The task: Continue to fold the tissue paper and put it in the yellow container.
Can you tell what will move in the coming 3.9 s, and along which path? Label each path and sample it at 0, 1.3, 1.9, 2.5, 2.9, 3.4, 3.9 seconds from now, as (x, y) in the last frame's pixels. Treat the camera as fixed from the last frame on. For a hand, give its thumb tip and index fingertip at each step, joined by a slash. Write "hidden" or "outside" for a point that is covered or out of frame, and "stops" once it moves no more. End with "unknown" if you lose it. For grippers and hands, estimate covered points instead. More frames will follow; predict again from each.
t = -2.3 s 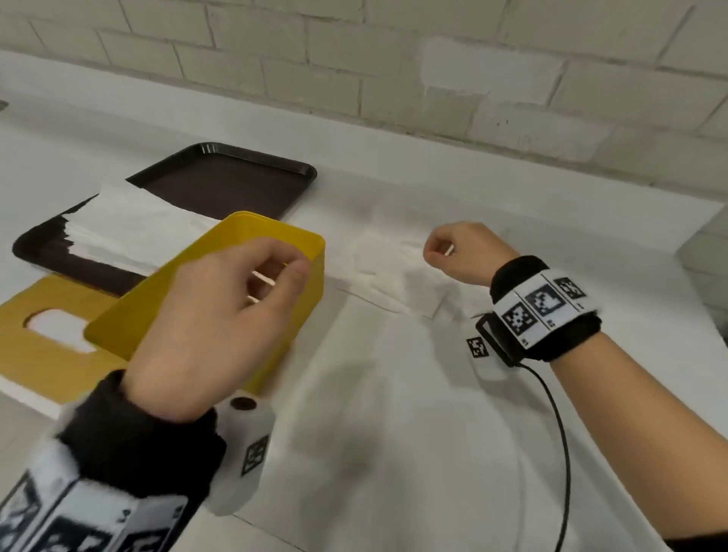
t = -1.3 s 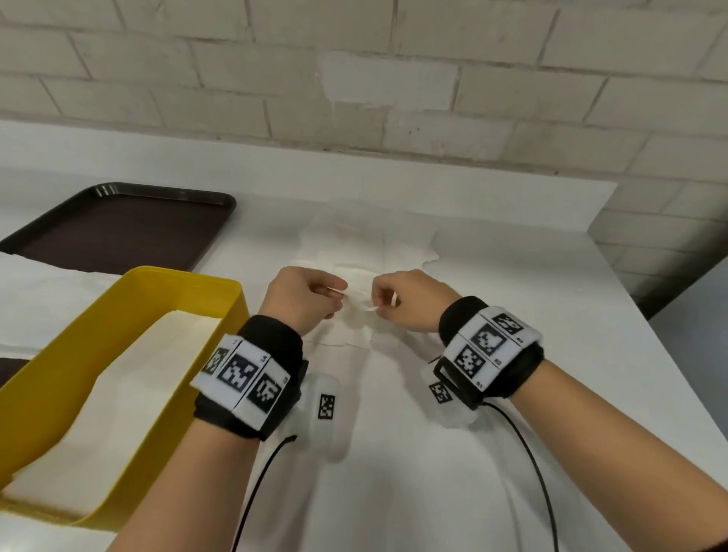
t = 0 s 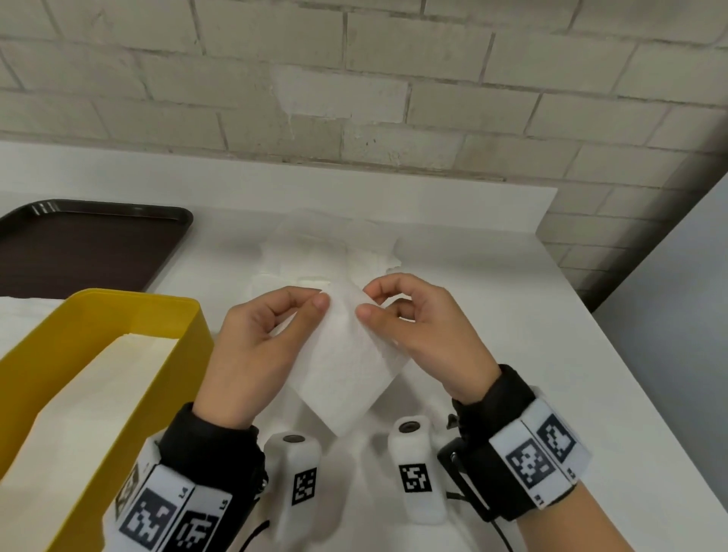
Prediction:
white tissue paper stack: (340, 359) (284, 321) (257, 328) (276, 302) (348, 437) (303, 354) (305, 346)
white tissue sheet: hidden (319, 255) (272, 234) (412, 306) (359, 348) hidden hidden
left hand: (324, 301)/(341, 299) (261, 314)/(292, 310) (225, 317)/(198, 261) (278, 301)/(287, 270) (312, 318)/(352, 295) (295, 310)/(314, 315) (266, 305)/(295, 294)
right hand: (353, 307)/(359, 302) (316, 287)/(313, 249) (311, 203)/(307, 209) (403, 274)/(374, 272) (332, 293)/(328, 285) (295, 273)/(307, 277) (281, 297)/(293, 287)

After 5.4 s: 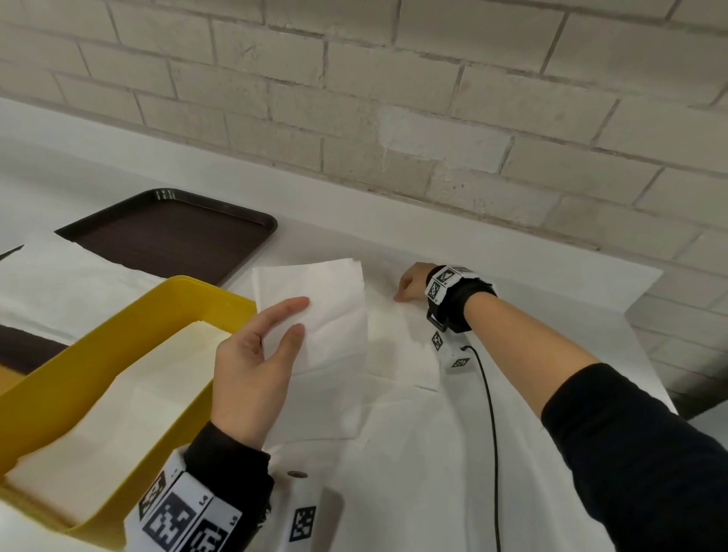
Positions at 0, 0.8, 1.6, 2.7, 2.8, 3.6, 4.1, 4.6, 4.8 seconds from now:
white tissue paper stack: (318, 347) (315, 351) (342, 331) (371, 261) (370, 262) (328, 269) (365, 301) (379, 326) (408, 354)
white tissue sheet: (392, 307) (387, 264) (440, 227) (408, 369) (409, 374) (419, 368) (463, 266) (383, 287) (423, 329)
left hand: (300, 323)/(308, 297) (297, 328)/(306, 302) (394, 316)/(359, 301) (378, 308)/(390, 285) (381, 309)/(391, 291) (362, 296)/(364, 306) (366, 316)/(390, 290) (350, 300)/(390, 320) (393, 326)/(388, 362)
right hand: (393, 297)/(404, 295) (403, 250)/(411, 246) (505, 171)/(521, 155) (431, 328)/(424, 310) (436, 329)/(419, 324) (454, 330)/(463, 336) (430, 288)/(418, 294) (359, 358)/(361, 351) (417, 289)/(418, 203)

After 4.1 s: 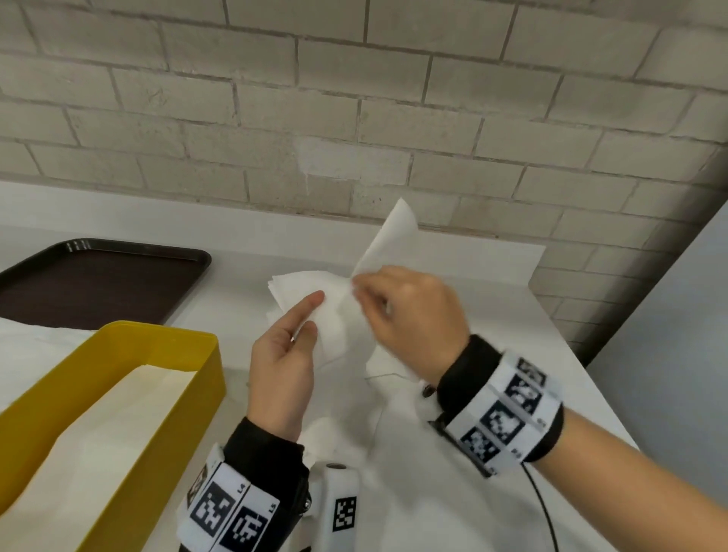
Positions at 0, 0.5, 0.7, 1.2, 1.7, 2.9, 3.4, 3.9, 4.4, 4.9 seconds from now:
white tissue paper stack: (307, 307) (322, 325) (350, 341) (365, 353) (381, 361) (272, 358) (286, 358) (286, 354) (325, 398) (335, 373)
white tissue sheet: (381, 262) (320, 291) (358, 318) (374, 335) hidden hidden hidden hidden hidden hidden
white tissue sheet: hidden hidden hidden hidden hidden (349, 333) (358, 330) (385, 322) (352, 310) (338, 373)
left hand: (310, 320)/(327, 293) (294, 308)/(330, 317) (331, 318)/(335, 355) (353, 339)/(363, 321) (361, 340)/(384, 334) (264, 356)/(269, 316) (279, 351)/(283, 315) (274, 350)/(280, 314) (271, 315)/(323, 305) (297, 330)/(312, 312)
right hand: (358, 284)/(350, 292) (309, 354)/(311, 350) (347, 286)/(336, 217) (351, 286)/(348, 280) (355, 299)/(368, 305) (362, 354)/(377, 317) (369, 350)/(380, 309) (379, 291)/(387, 289) (376, 287)/(395, 284) (361, 349)/(349, 339)

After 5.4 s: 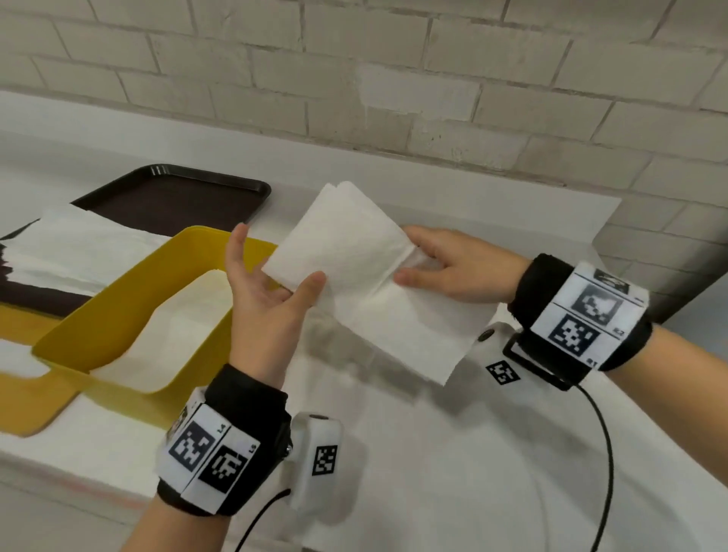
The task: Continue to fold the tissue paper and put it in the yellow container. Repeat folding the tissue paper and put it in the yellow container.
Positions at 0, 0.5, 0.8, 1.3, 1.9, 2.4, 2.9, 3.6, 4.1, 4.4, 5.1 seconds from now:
white tissue paper stack: (375, 279) (311, 400) (291, 413) (306, 404) (321, 410) (315, 339) (236, 350) (193, 317) (194, 319) (192, 319) (173, 325)
left hand: (317, 275)/(249, 218) (266, 394)/(263, 368) (261, 405)/(266, 384) (262, 400)/(254, 368) (282, 402)/(266, 358) (302, 371)/(227, 294) (210, 388)/(234, 354) (157, 364)/(162, 328) (188, 358)/(214, 359) (185, 365)/(180, 387) (320, 341)/(314, 316)
right hand: (389, 272)/(366, 247) (330, 380)/(318, 364) (320, 377)/(305, 382) (332, 370)/(316, 351) (344, 368)/(319, 361) (343, 305)/(333, 283) (298, 256)/(283, 232) (242, 280)/(224, 279) (229, 280)/(210, 295) (226, 280)/(219, 294) (353, 360)/(361, 346)

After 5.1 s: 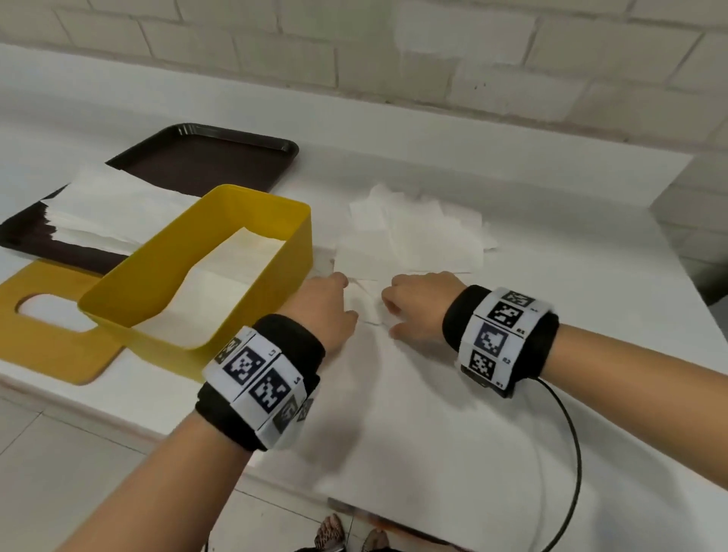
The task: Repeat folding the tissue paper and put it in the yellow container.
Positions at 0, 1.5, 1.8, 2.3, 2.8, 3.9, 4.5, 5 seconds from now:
white tissue paper stack: (364, 300) (398, 229) (387, 229) (383, 207) (441, 139) (385, 178) (371, 179) (416, 184)
white tissue sheet: hidden (448, 293) (455, 291) (510, 181) (496, 210) (441, 194) (447, 227) (532, 200)
left hand: (354, 304)/(347, 278) (377, 196)/(386, 216) (369, 158)/(374, 193) (346, 185)/(379, 184) (446, 137)/(469, 163) (401, 171)/(417, 167) (384, 191)/(392, 178) (428, 172)/(410, 86)
right hand: (387, 324)/(395, 310) (479, 231)/(477, 226) (480, 238)/(477, 238) (560, 133)/(556, 138) (522, 120)/(533, 127) (496, 176)/(495, 169) (528, 195)/(507, 159) (522, 124)/(514, 126)

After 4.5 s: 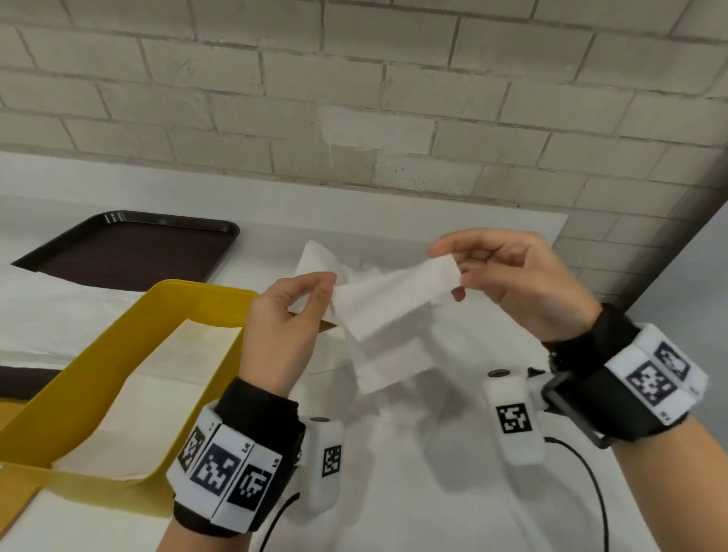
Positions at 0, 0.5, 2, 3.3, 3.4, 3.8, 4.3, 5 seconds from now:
white tissue paper stack: (318, 273) (360, 280) (364, 304) (317, 308) (322, 298) (375, 297) (358, 291) (301, 302)
white tissue sheet: (392, 313) (457, 287) hidden hidden hidden hidden hidden hidden
white tissue sheet: hidden hidden hidden (417, 331) (420, 285) (396, 293) hidden hidden
left hand: (331, 282)/(338, 272) (370, 269)/(345, 203) (341, 278)/(321, 243) (295, 299)/(311, 268) (306, 293)/(321, 266) (360, 255)/(384, 267) (331, 256)/(347, 250) (297, 302)/(305, 268)
right hand: (454, 282)/(432, 258) (438, 229)/(433, 231) (400, 290)/(399, 269) (411, 326)/(410, 319) (444, 267)/(428, 260) (412, 244)/(398, 241) (374, 261)/(386, 236) (387, 330)/(400, 313)

